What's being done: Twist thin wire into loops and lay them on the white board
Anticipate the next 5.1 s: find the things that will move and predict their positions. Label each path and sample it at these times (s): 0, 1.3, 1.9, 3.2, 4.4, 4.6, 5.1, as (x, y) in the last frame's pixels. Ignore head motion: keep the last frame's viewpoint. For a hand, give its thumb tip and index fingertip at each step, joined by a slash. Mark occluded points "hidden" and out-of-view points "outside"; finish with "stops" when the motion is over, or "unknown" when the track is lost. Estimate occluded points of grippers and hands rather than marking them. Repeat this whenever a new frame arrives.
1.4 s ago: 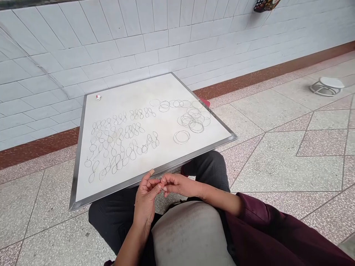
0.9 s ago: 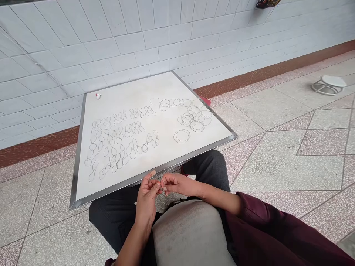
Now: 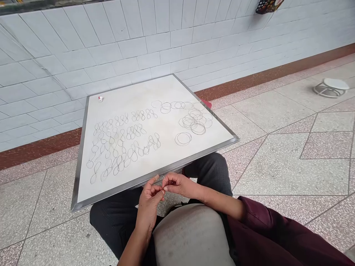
thin wire loop: (163, 188) (164, 191) (163, 188) (163, 179) (163, 182) (164, 183) (163, 179)
left hand: (165, 188)/(159, 176) (167, 192)/(160, 176) (167, 189)/(160, 174) (164, 182)/(153, 170) (166, 184)/(158, 174) (166, 184)/(159, 174) (163, 180)/(162, 174)
right hand: (163, 189)/(164, 189) (166, 190)/(164, 191) (163, 187)/(163, 188) (164, 174)/(161, 177) (166, 183)/(162, 178) (166, 184)/(162, 179) (165, 179)/(163, 175)

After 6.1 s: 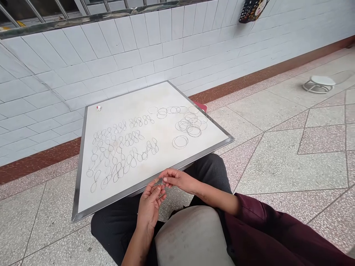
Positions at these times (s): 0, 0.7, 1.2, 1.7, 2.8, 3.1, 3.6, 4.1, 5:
left hand: (161, 186)/(159, 179) (163, 187)/(160, 179) (166, 189)/(161, 180) (163, 188)/(159, 180) (164, 190)/(161, 183) (165, 190)/(162, 184) (166, 191)/(163, 182) (165, 190)/(161, 181) (163, 191)/(158, 181)
right hand: (163, 179)/(160, 179) (164, 177)/(161, 179) (162, 180)/(161, 183) (163, 185)/(159, 182) (162, 188)/(161, 186) (163, 188)/(162, 186) (164, 186)/(165, 184) (164, 187)/(162, 182) (165, 195)/(164, 188)

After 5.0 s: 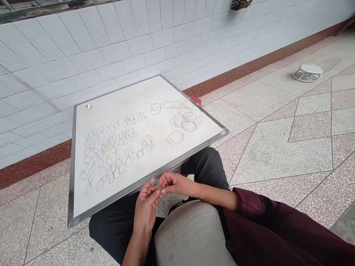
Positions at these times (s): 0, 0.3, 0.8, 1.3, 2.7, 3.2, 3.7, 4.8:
right hand: (162, 194)/(161, 187) (161, 192)/(161, 187) (159, 184)/(161, 186) (160, 184)/(162, 185) (161, 186)/(161, 186) (161, 186)/(161, 187) (165, 190)/(164, 190) (159, 187)/(162, 187)

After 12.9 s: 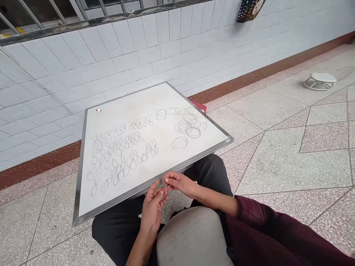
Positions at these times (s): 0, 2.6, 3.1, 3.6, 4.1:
thin wire loop: (165, 183) (160, 145) stops
right hand: (164, 180)/(165, 183) (176, 200)/(172, 204) (180, 196)/(175, 198) (178, 170)/(173, 170) (167, 152)/(164, 146)

